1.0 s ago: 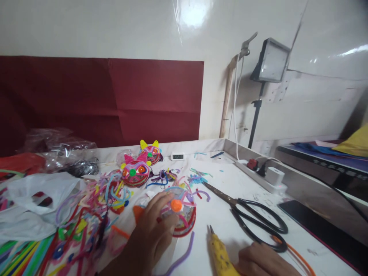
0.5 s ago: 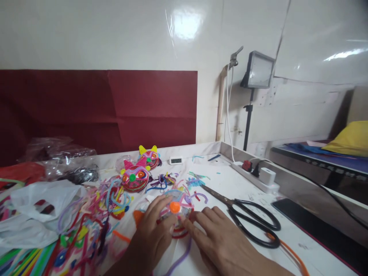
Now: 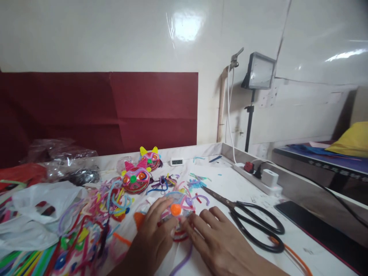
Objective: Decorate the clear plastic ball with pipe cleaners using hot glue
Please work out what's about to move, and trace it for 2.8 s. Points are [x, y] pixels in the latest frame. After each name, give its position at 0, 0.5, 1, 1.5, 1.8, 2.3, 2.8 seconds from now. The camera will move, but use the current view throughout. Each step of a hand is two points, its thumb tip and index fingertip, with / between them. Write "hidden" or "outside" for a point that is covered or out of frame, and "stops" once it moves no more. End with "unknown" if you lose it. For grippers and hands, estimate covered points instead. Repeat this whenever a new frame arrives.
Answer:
right hand: [190, 236]/[182, 222] [186, 231]/[185, 227] [183, 226]/[184, 222] [185, 224]/[185, 221] [183, 225]/[185, 222] [193, 223]/[186, 221] [194, 225]/[186, 220]

